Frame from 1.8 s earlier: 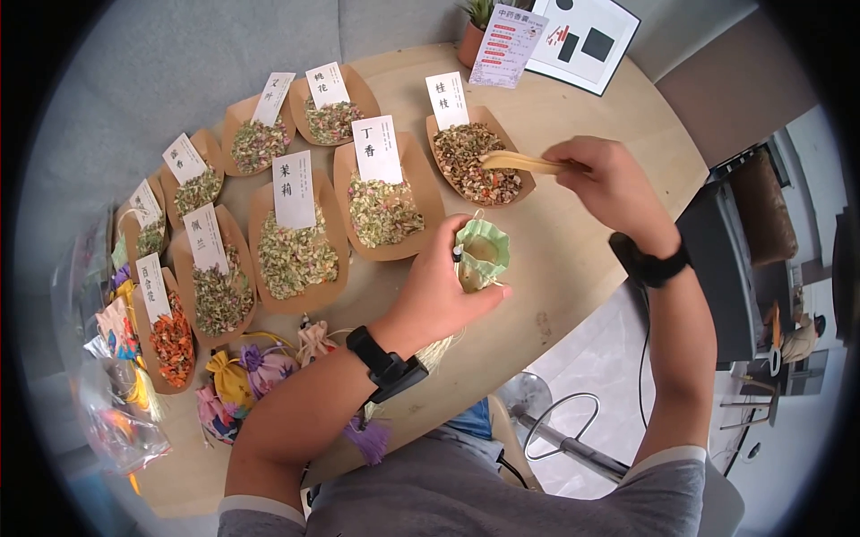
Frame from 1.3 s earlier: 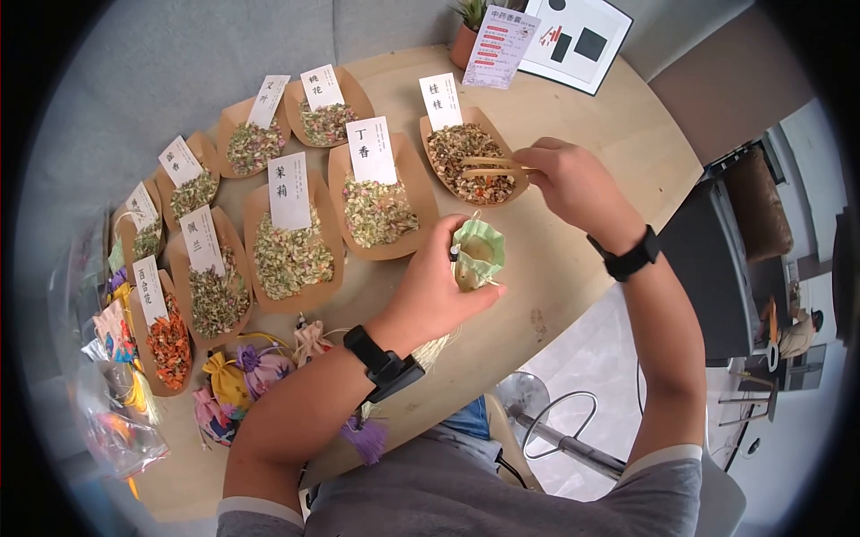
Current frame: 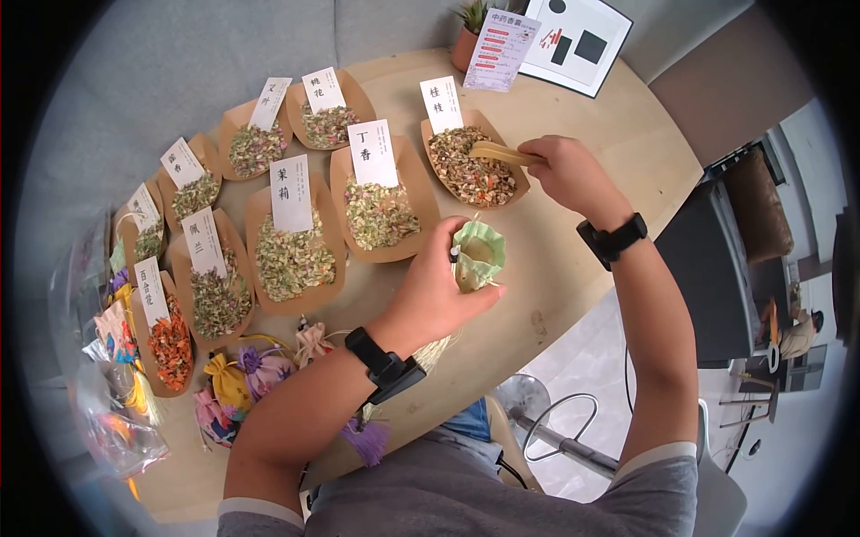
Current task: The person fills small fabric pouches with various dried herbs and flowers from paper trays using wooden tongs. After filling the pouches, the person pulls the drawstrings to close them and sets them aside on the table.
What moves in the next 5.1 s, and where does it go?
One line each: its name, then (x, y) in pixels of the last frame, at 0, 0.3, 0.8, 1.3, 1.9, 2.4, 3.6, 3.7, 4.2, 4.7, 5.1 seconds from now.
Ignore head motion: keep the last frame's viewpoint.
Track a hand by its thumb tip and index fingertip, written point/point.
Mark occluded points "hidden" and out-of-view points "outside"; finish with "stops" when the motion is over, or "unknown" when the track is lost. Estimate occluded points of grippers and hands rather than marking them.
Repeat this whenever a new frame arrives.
wooden tongs: (511, 156) (506, 159) (536, 219) (514, 166) (542, 225) (519, 170) (534, 203) (505, 181) (477, 166) (525, 178) (504, 168)
right hand: (539, 166)/(525, 152) (535, 167)/(523, 158) (572, 229)/(557, 209) (542, 176)/(532, 164) (575, 226)/(561, 209) (546, 181)/(540, 179) (569, 226)/(552, 207) (548, 195)/(530, 177) (515, 171)/(491, 157) (562, 188)/(547, 174) (539, 179)/(524, 164)

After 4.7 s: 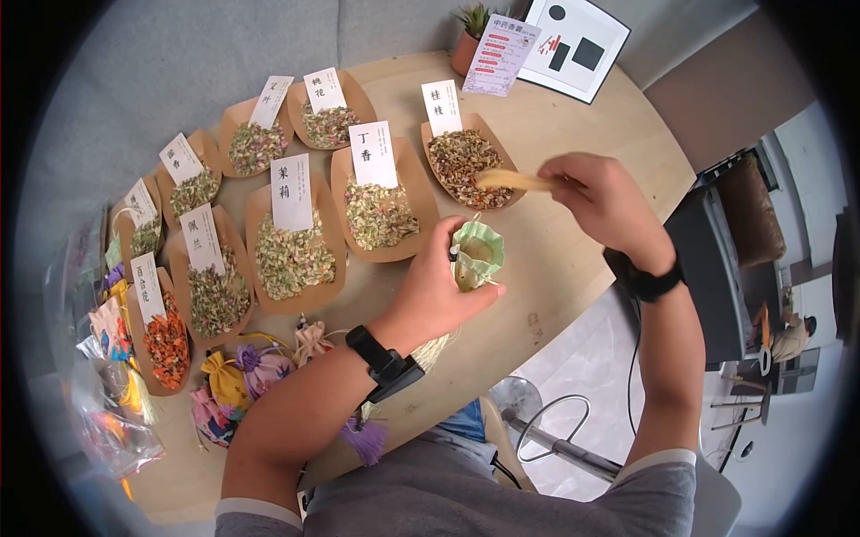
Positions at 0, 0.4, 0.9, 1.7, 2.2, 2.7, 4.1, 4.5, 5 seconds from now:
wooden tongs: (524, 181) (504, 172) (522, 160) (494, 175) (527, 169) (528, 203) (535, 242) (522, 165) (538, 183)
right hand: (560, 192)/(546, 179) (537, 183)/(523, 168) (548, 172)/(545, 169) (519, 188)/(514, 182) (558, 190)/(548, 179) (564, 218)/(552, 204) (575, 250)/(560, 231) (548, 179)/(539, 172) (567, 204)/(557, 191)

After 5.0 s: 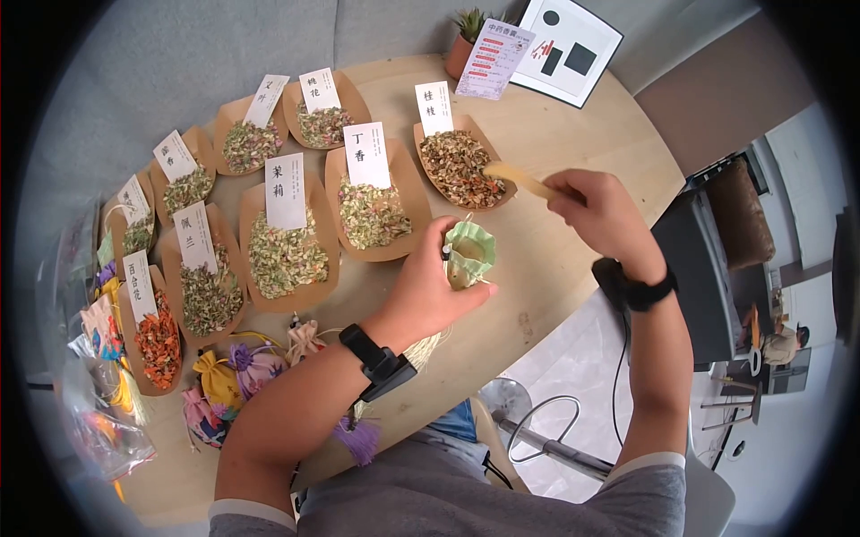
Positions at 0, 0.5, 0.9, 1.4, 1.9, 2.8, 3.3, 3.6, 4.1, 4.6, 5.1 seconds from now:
wooden tongs: (529, 184) (506, 165) (509, 169) (538, 189) (506, 187) (518, 186) (494, 163) (521, 208) (516, 191) (535, 201) (516, 190)
right hand: (558, 205)/(548, 193) (530, 182)/(522, 173) (536, 185)/(527, 178) (567, 212)/(557, 203) (533, 201)/(525, 199) (547, 211)/(534, 196) (523, 179)/(515, 173) (558, 222)/(549, 206) (547, 201)/(537, 194) (571, 219)/(558, 201) (552, 205)/(541, 200)

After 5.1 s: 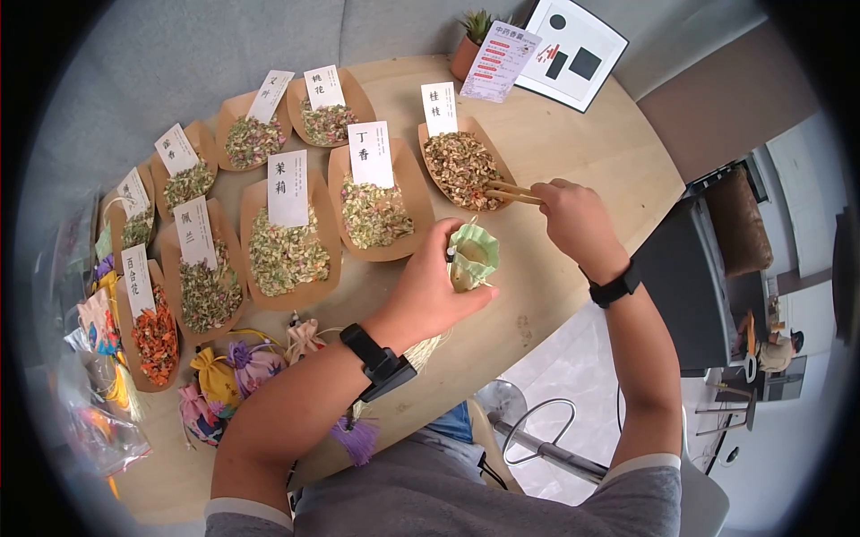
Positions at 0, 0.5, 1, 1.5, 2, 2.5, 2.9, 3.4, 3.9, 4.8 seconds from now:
wooden tongs: (519, 193) (533, 190) (529, 206) (507, 204) (513, 206) (527, 204) (527, 216) (506, 204) (528, 243) (535, 251)
right hand: (555, 209)/(543, 204) (565, 206)/(556, 196) (559, 229)/(550, 212) (538, 221)/(533, 218) (540, 227)/(537, 223) (552, 226)/(545, 213) (554, 236)/(544, 220) (534, 218)/(528, 211) (565, 257)/(557, 235) (569, 261)/(556, 239)

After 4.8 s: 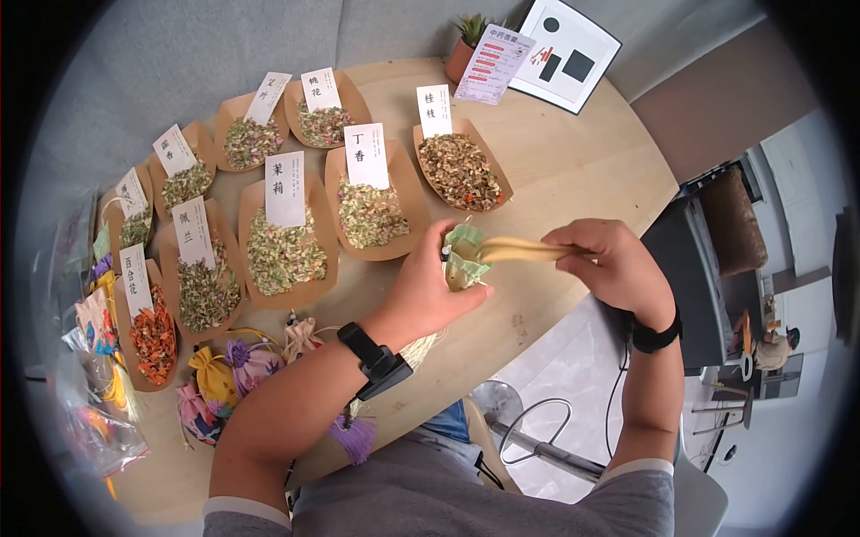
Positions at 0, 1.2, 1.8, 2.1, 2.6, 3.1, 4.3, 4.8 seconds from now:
wooden tongs: (528, 250) (521, 196) (507, 194) (513, 189) (523, 196) (497, 187) (493, 179) (517, 211)
right hand: (562, 259)/(549, 237) (548, 214)/(539, 202) (535, 208)/(530, 206) (541, 206)/(535, 200) (544, 214)/(538, 201) (524, 201)/(520, 199) (524, 193)/(515, 189) (545, 231)/(534, 211)

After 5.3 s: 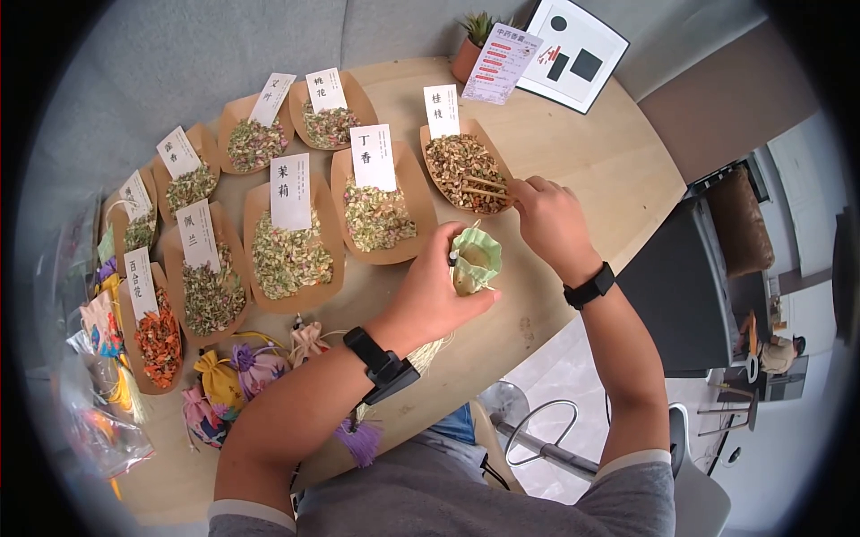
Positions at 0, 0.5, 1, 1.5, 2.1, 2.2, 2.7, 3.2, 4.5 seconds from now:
light green fabric drawstring pouch: (476, 260) (475, 261) (475, 261) (475, 261) (475, 260) (475, 260) (474, 261) (474, 262) (454, 253)
wooden tongs: (492, 188) (514, 182) (529, 213) (493, 182) (504, 178) (512, 176) (514, 253) (522, 194) (524, 214)
right hand: (527, 204)/(516, 196) (543, 199)/(535, 189) (563, 232)/(552, 212) (531, 201)/(516, 178) (539, 199)/(524, 183) (544, 195)/(531, 181) (565, 262)/(549, 241) (548, 208)/(542, 203) (534, 237)/(525, 223)

